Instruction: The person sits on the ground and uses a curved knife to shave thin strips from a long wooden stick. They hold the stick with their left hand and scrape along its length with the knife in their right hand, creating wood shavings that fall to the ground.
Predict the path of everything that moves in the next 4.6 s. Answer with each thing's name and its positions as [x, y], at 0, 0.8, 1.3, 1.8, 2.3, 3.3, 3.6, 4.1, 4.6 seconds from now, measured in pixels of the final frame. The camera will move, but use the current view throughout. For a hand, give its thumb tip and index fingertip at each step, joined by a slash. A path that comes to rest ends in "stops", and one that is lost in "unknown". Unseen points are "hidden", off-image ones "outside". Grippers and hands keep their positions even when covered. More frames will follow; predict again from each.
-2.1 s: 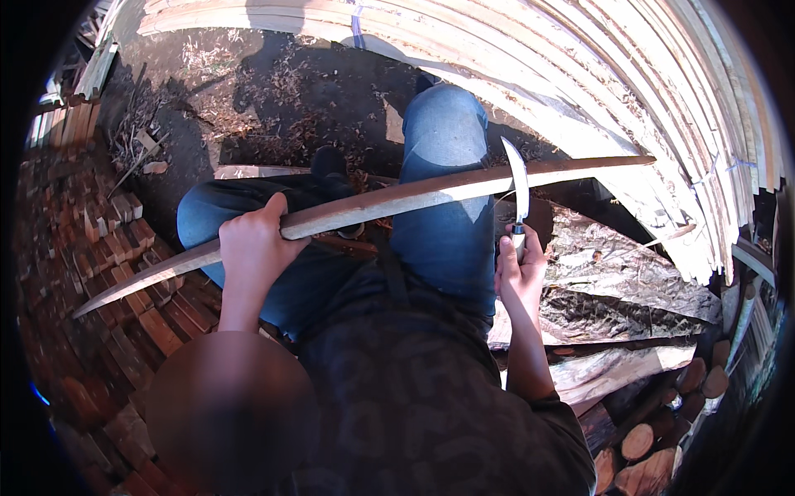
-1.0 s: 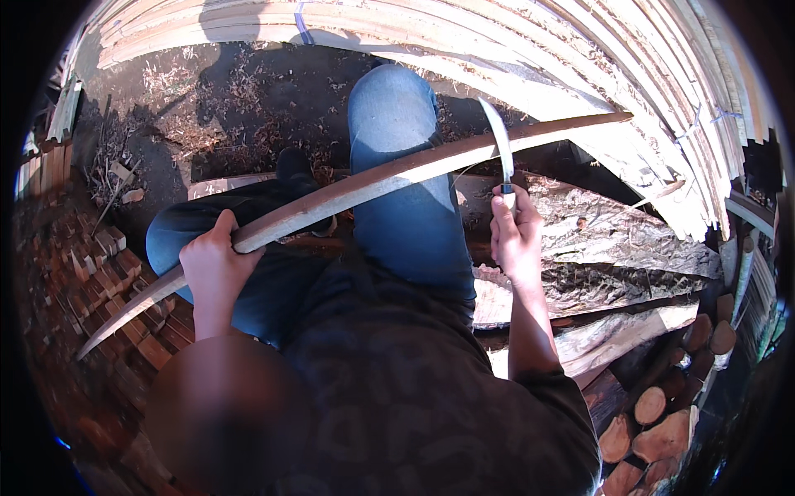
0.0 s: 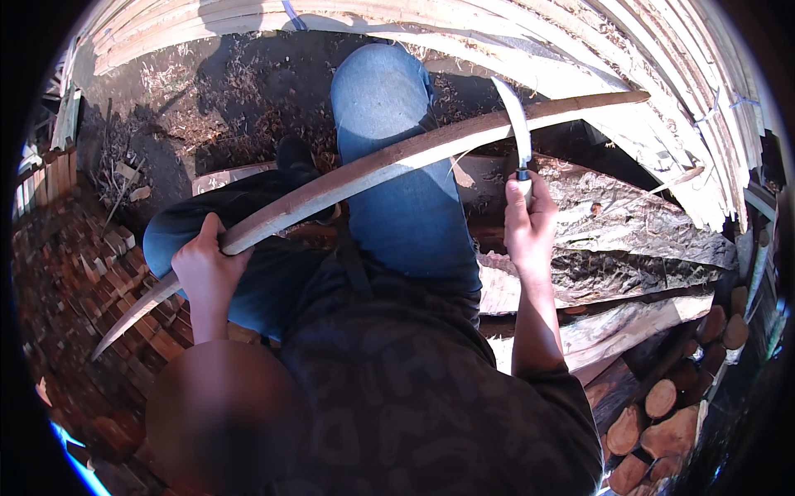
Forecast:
long wooden stick: [338, 185] [342, 179] [343, 176] [318, 183] [323, 184] [328, 171] stops
curved knife: [523, 141] [511, 136] [556, 126] [398, 164] [477, 149] [464, 134] [570, 137] [500, 125] [520, 124]
left hand: [247, 239]/[219, 237] [245, 241]/[219, 236] [243, 244]/[219, 235] [257, 247]/[240, 230] [263, 246]/[249, 231] [254, 243]/[234, 227] [254, 248]/[236, 230] stops
right hand: [512, 182]/[509, 181] [511, 174]/[510, 171] [550, 159]/[548, 165] [410, 207]/[422, 188] [474, 194]/[483, 186] [468, 173]/[477, 168] [555, 164]/[552, 170] [510, 160]/[513, 168] [528, 157]/[530, 170]

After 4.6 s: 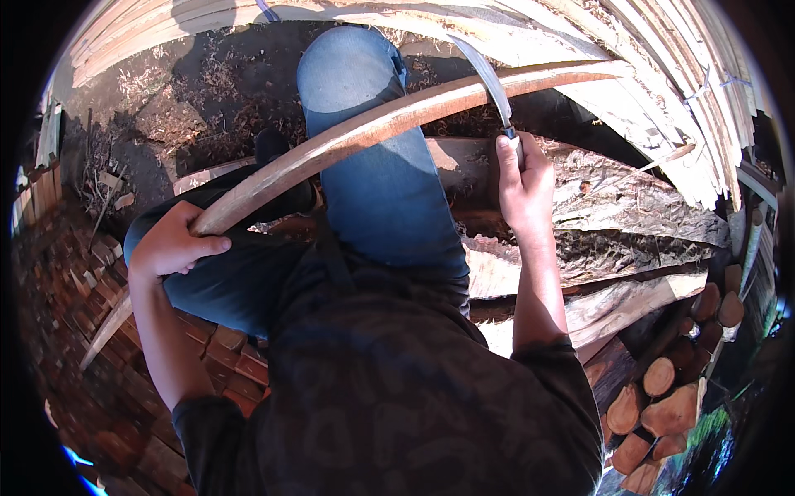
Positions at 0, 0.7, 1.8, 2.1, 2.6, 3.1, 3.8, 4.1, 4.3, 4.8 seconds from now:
long wooden stick: [302, 161] [308, 160] [293, 172] [269, 186] [229, 201] [157, 248] [131, 226] [128, 216] [124, 208] [154, 141]
curved knife: [501, 100] [568, 92] [609, 115] [500, 82] [434, 61] [418, 48] [440, 39] [414, 26] [410, 39] [437, 2]
left hand: [227, 245]/[207, 234] [229, 246]/[206, 231] [237, 245]/[218, 237] [227, 251]/[201, 212] [151, 316]/[176, 312] [106, 284]/[116, 281] [91, 280]/[101, 270] [91, 278]/[94, 252] [87, 255]/[90, 226] [121, 143]/[153, 133]
right hand: [511, 134]/[514, 148] [562, 119]/[561, 144] [596, 128]/[593, 136] [496, 129]/[501, 121] [442, 120]/[436, 102] [438, 93]/[441, 85] [467, 108]/[482, 41] [457, 97]/[450, 54] [455, 115]/[453, 65] [496, 58]/[508, 27]

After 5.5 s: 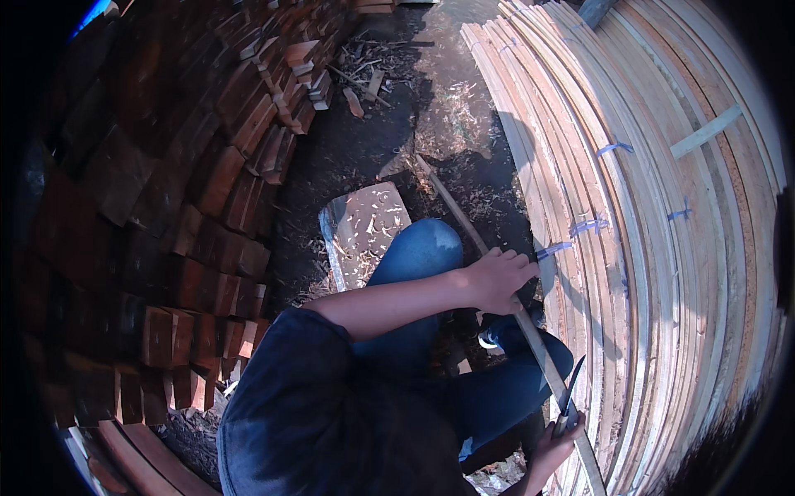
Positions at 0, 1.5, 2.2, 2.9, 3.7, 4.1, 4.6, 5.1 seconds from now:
long wooden stick: [512, 304] [530, 367] [528, 372] [534, 378] [536, 371] [542, 370] [534, 354] [532, 341]
curved knife: [568, 399] outside outside hidden hidden outside hidden hidden
left hand: [512, 308]/[530, 272] [522, 359]/[534, 348] [523, 368]/[555, 347] [532, 375]/[565, 351] [531, 376]/[564, 354] [534, 371]/[566, 344] [552, 359]/[563, 320] [518, 360]/[558, 320]
right hand: [557, 425]/[584, 413] outside outside outside outside outside outside outside

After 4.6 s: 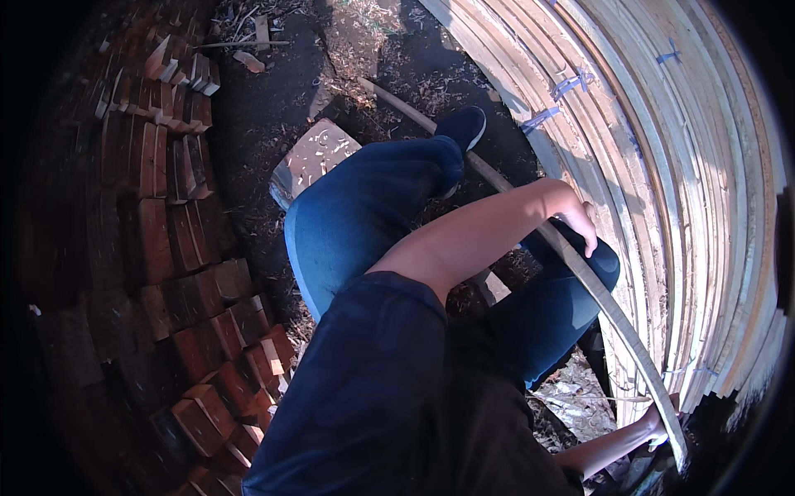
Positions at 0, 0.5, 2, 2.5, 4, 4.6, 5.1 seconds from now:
long wooden stick: [555, 239] [550, 233] [520, 279] [520, 284] [509, 273] [532, 293] [539, 268]
curved knife: hidden hidden [594, 421] [586, 419] [573, 385] [570, 381] [575, 390]
left hand: [583, 259]/[579, 202] [545, 271]/[576, 208] [502, 274]/[524, 259] [504, 276]/[528, 261] [441, 78]/[443, 64] [543, 312]/[569, 298] [562, 301]/[571, 295]
right hand: [680, 412]/[674, 415] [670, 396]/[661, 396] [606, 395]/[602, 396] [602, 398]/[602, 396] [565, 375]/[563, 388] [562, 369]/[558, 379] [565, 387]/[565, 393]

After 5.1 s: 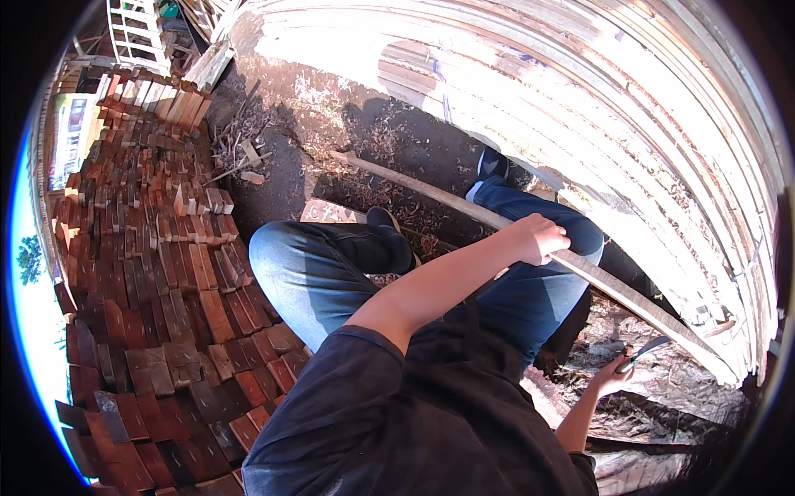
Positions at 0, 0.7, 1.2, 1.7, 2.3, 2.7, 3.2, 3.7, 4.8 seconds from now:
long wooden stick: [528, 238] [556, 227] [550, 265] [513, 276] [435, 218] stops
curved knife: [638, 353] [638, 356] [624, 359] [607, 398] [580, 444] [592, 400] [588, 332] [607, 337] [605, 340]
left hand: [545, 258]/[554, 247] [557, 225]/[571, 210] [547, 267]/[557, 257] [513, 270]/[529, 256] [316, 165]/[318, 152] [299, 211]/[303, 200] [277, 259]/[274, 243] [301, 172]/[305, 159] [293, 199]/[296, 188]
right hand: [624, 354]/[630, 360] [620, 357]/[624, 368] [624, 359]/[625, 371] [629, 371]/[634, 373] [574, 462]/[570, 470] [586, 423]/[592, 423] [580, 354]/[591, 342] [588, 356]/[602, 349] [585, 354]/[606, 347]

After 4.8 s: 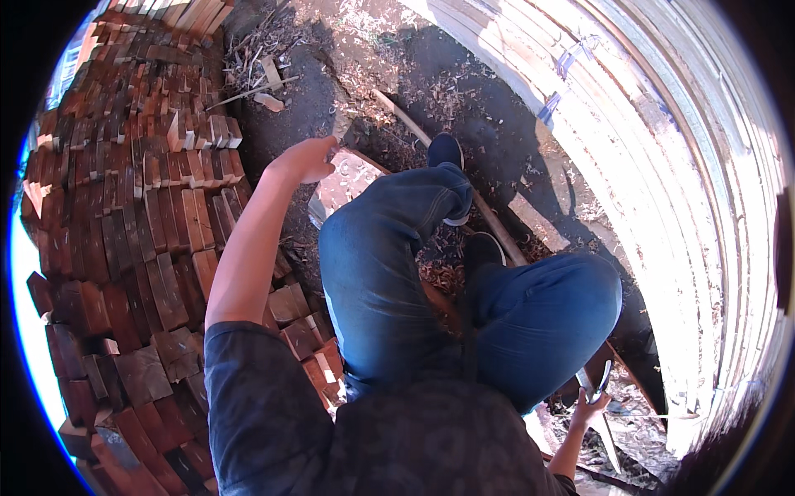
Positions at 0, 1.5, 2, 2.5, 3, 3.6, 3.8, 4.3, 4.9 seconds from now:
left hand: [330, 165]/[334, 148] [326, 63]/[328, 52] [281, 81]/[276, 76] [264, 89]/[262, 86] [300, 93]/[300, 87] [331, 70]/[329, 64] [332, 71]/[328, 67] [308, 87]/[306, 85] [303, 127]/[305, 123]

